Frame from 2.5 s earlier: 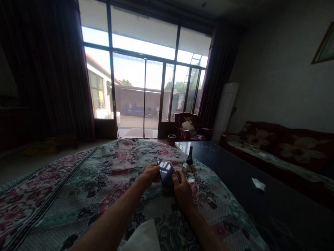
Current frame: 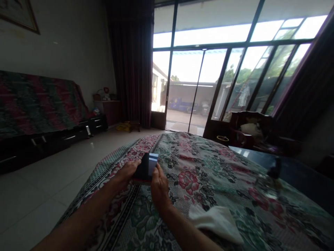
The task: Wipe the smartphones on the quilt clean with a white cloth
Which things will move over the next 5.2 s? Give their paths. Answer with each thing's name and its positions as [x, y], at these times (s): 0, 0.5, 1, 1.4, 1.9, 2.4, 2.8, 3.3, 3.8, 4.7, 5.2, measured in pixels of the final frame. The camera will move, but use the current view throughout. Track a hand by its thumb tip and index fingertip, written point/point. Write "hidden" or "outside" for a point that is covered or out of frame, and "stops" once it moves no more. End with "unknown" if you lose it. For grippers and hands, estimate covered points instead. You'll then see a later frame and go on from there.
dark smartphone: [147, 167] [128, 167] [128, 169] [128, 170] [128, 168] [126, 166] stops
white cloth: [217, 222] [217, 222] [217, 222] [217, 222] [217, 222] [217, 222] [217, 222] [217, 222] [200, 215] [185, 190] [189, 188]
left hand: [144, 159]/[144, 165] [126, 162]/[126, 166] [125, 163]/[126, 163] [125, 164]/[126, 162] [123, 163]/[126, 161] [123, 159]/[127, 159] [123, 159]/[126, 161] [153, 161]/[155, 159] [181, 186]/[185, 182] [187, 177]/[189, 179] [191, 174]/[193, 176]
right hand: [156, 167]/[153, 160] [133, 168]/[134, 159] [127, 177]/[134, 160] [126, 188]/[136, 162] [128, 185]/[132, 164] [125, 183]/[129, 163] [128, 183]/[128, 168] [178, 195]/[170, 181] [223, 233]/[206, 209] [192, 194]/[189, 198] [202, 204]/[195, 195]

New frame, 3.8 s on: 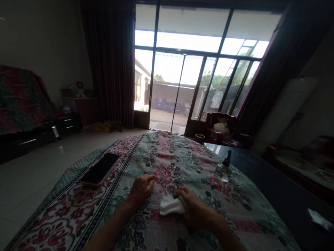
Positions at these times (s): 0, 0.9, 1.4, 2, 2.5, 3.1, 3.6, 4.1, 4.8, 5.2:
white cloth: [172, 205] [159, 185] [163, 183] [161, 184] [161, 184] [157, 178] [153, 174] [148, 171] [149, 172] [152, 173]
clear spray bottle with black nozzle: [225, 168] [225, 168] [225, 168] [223, 167] [184, 186] [185, 194] [178, 201] [179, 202] [180, 202] [182, 198]
left hand: [155, 181]/[159, 178] [161, 173]/[163, 175] [165, 170]/[167, 172] [160, 172]/[161, 171] [160, 170]/[162, 169] [154, 166]/[158, 164] [151, 163]/[155, 160] [144, 161]/[149, 158] [144, 162]/[149, 159] [148, 162]/[153, 161]
right hand: [187, 215]/[175, 198] [162, 187]/[161, 191] [171, 194]/[166, 188] [221, 162]/[231, 159] [181, 177]/[182, 172] [178, 187]/[177, 171] [174, 205]/[168, 199] [177, 205]/[171, 198] [179, 207]/[172, 200] [176, 200]/[171, 194]

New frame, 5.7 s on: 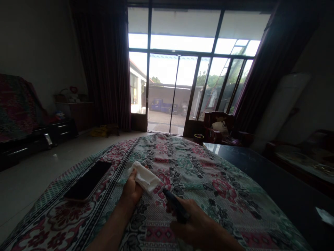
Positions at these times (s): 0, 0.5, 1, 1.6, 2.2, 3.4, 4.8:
dark smartphone: [89, 179] [89, 179] [89, 179] [89, 179] [89, 179] [89, 179] [162, 184]
white cloth: [146, 177] [145, 178] [146, 180] [146, 182] [146, 182] [159, 187] [188, 172]
clear spray bottle with black nozzle: [179, 220] [208, 185] [223, 173] [219, 168] stops
left hand: [137, 169]/[143, 164] [137, 170]/[144, 165] [140, 171]/[146, 166] [141, 173]/[147, 168] [142, 173]/[147, 168] [150, 170]/[151, 169] [158, 194]/[154, 175]
right hand: [178, 227]/[171, 218] [201, 174]/[200, 170] [217, 165]/[227, 158] [212, 174]/[223, 162] [211, 176]/[222, 165] [165, 187]/[163, 195] [198, 175]/[192, 174]

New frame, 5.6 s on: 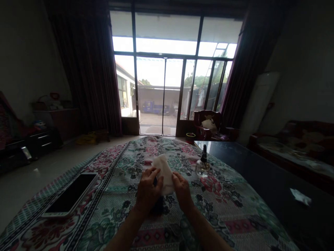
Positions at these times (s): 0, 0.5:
white cloth: [164, 174] [163, 182]

